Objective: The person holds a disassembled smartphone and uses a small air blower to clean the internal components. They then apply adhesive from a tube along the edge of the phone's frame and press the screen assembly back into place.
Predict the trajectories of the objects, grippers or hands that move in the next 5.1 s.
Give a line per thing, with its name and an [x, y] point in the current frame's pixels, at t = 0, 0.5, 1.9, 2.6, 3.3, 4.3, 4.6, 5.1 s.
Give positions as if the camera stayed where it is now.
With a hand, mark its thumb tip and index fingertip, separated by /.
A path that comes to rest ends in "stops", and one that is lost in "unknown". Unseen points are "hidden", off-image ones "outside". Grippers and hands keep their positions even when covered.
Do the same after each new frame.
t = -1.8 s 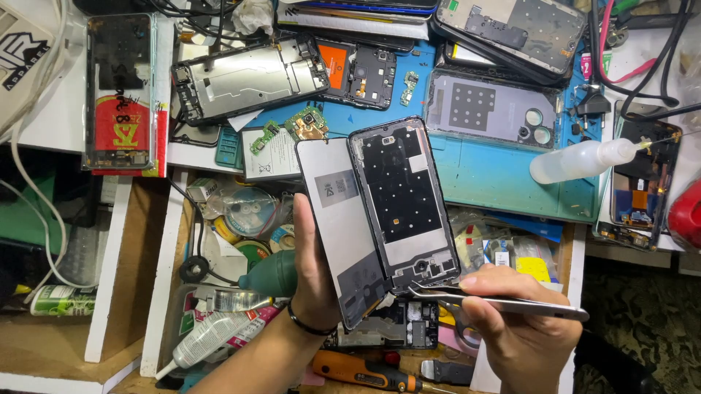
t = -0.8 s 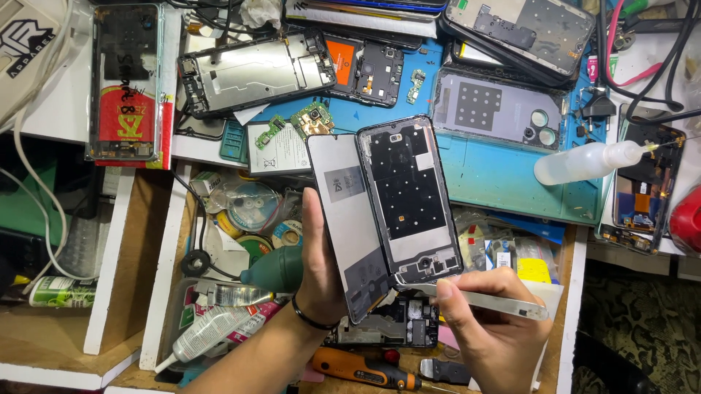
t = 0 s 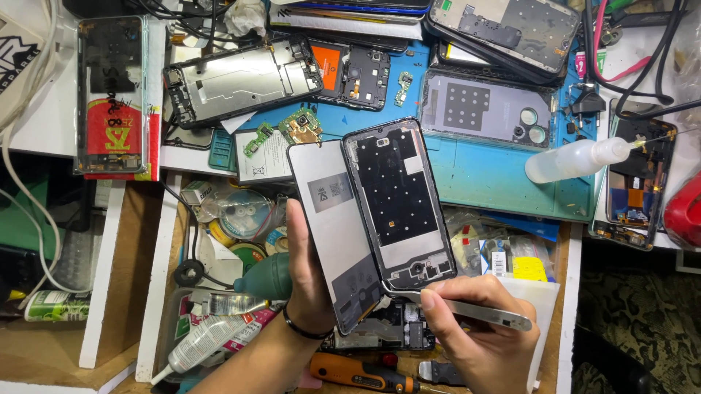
opened smartphone with screen assembly: [370, 222] [370, 223] [369, 223] [375, 227] [351, 213] [331, 207] stops
curved metal tweezers: [460, 308] [458, 307] [458, 304] [521, 307] [618, 342] outside [408, 369] [429, 350]
left hand: [289, 204]/[368, 182] [288, 204]/[363, 176] [284, 206]/[356, 178] [294, 207]/[372, 186] [263, 196]/[334, 161] [238, 196]/[314, 153] [230, 199]/[306, 151] [234, 197]/[313, 151]
right hand: [426, 294]/[435, 293] [425, 294]/[432, 292] [424, 294]/[432, 291] [514, 299]/[520, 300] [680, 355]/[642, 342] outside/[471, 377] [410, 371]/[405, 357] [445, 357]/[441, 343]

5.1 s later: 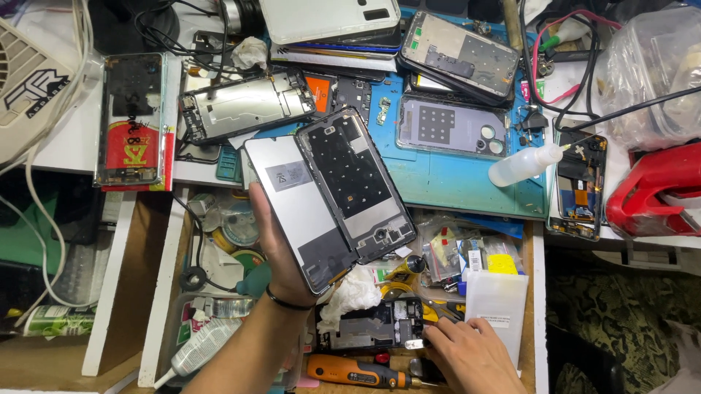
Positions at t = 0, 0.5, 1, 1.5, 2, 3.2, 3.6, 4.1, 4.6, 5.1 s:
opened smartphone with screen assembly: [329, 199] [333, 203] [343, 209] [361, 217] [322, 192] [279, 175] [268, 172] [340, 205] [391, 243] [390, 243]
curved metal tweezers: [418, 346] [437, 358] stops
teal rubber air blower: [257, 282] [257, 282] [257, 282] [257, 282] [257, 282] [297, 281] [388, 346] [648, 292] [531, 128] [471, 114]
left hand: [253, 189]/[314, 154] [255, 193]/[314, 155] [268, 193]/[319, 158] [289, 194]/[366, 170] [238, 186]/[293, 155] [185, 175]/[247, 126] [176, 171]/[222, 103] [257, 190]/[323, 155] [327, 212]/[392, 209] [327, 211]/[387, 199]
right hand: [433, 350]/[429, 338] [432, 345]/[434, 339] [458, 324]/[476, 333] [501, 284]/[517, 308] [522, 257]/[518, 263] [321, 281]/[306, 257] [418, 374]/[400, 312] outside/[632, 223] [530, 97]/[518, 88] [458, 96]/[450, 80]

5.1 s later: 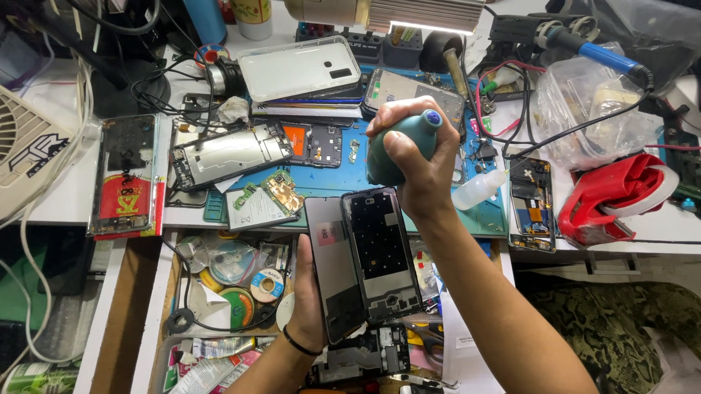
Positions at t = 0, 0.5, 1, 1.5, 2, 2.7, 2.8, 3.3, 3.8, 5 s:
teal rubber air blower: [399, 150] [399, 153] [396, 162] [392, 158] [392, 155] [389, 154] [392, 151] [390, 157] [392, 156] [365, 153]
right hand: [388, 138]/[383, 126] [383, 140]/[384, 130] [368, 152]/[382, 161] [374, 145]/[381, 135] [366, 141]/[377, 144] [375, 140]/[378, 131] [367, 134]/[379, 144] [375, 143]/[385, 146] [373, 144]/[378, 132] [341, 143]/[352, 136]

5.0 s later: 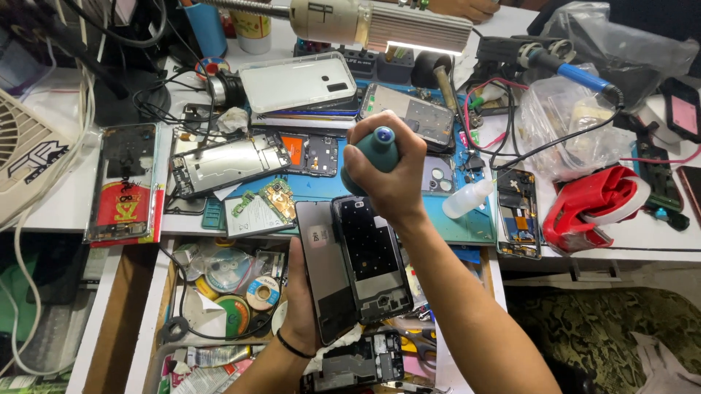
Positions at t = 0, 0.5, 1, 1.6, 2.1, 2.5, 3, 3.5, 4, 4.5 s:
teal rubber air blower: [372, 158] [379, 157] [379, 159] [383, 151] [380, 151] [383, 149] [376, 155] stops
right hand: [344, 150]/[353, 145] [349, 148]/[366, 158] [352, 150]/[363, 146] [358, 135]/[372, 148] [353, 140]/[367, 149] [358, 138]/[370, 143] [354, 146]/[361, 137] [350, 142]/[364, 154] [359, 146]/[371, 148] [356, 150]/[362, 140]

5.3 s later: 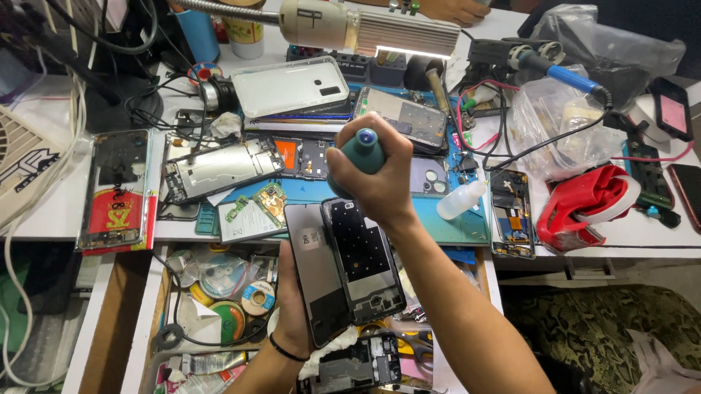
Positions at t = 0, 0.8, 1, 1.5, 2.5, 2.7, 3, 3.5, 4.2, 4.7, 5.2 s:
right hand: [327, 152]/[341, 151] [324, 150]/[345, 162] [328, 162]/[339, 152] [325, 147]/[343, 157] [338, 141]/[347, 134] [336, 139]/[355, 153] [328, 139]/[354, 160] [332, 142]/[345, 144] [335, 140]/[353, 154] [345, 140]/[356, 144] [340, 133]/[347, 129]

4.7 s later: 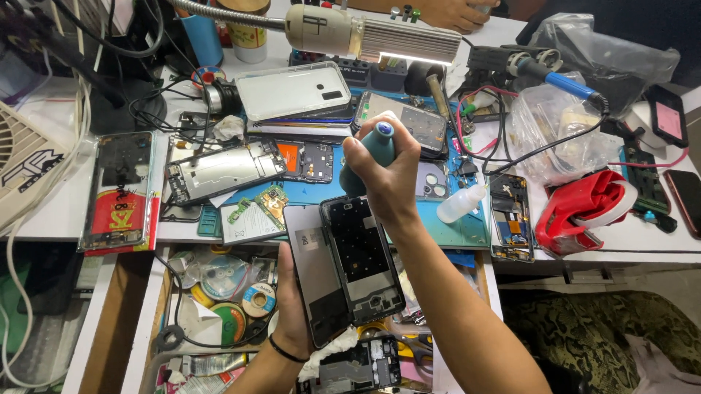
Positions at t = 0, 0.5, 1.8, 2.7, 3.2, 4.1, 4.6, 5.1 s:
opened smartphone with screen assembly: [343, 269] [341, 266] [342, 269] [342, 269] [343, 270] [343, 270] [298, 240] [332, 258]
teal rubber air blower: [371, 153] [364, 148] [365, 150] [359, 152] [360, 148] [367, 148] [430, 365] [417, 384]
left hand: [283, 245]/[338, 231] [285, 246]/[341, 235] [283, 246]/[338, 233] [283, 243]/[343, 234] [286, 246]/[343, 238] [282, 245]/[341, 232] [229, 234]/[288, 207] [257, 232]/[326, 209]
right hand: [349, 142]/[359, 146] [343, 135]/[350, 132] [338, 136]/[356, 153] [336, 146]/[343, 137] [335, 139]/[342, 133] [337, 138]/[354, 146] [413, 383]/[416, 357] [466, 323]/[431, 313]

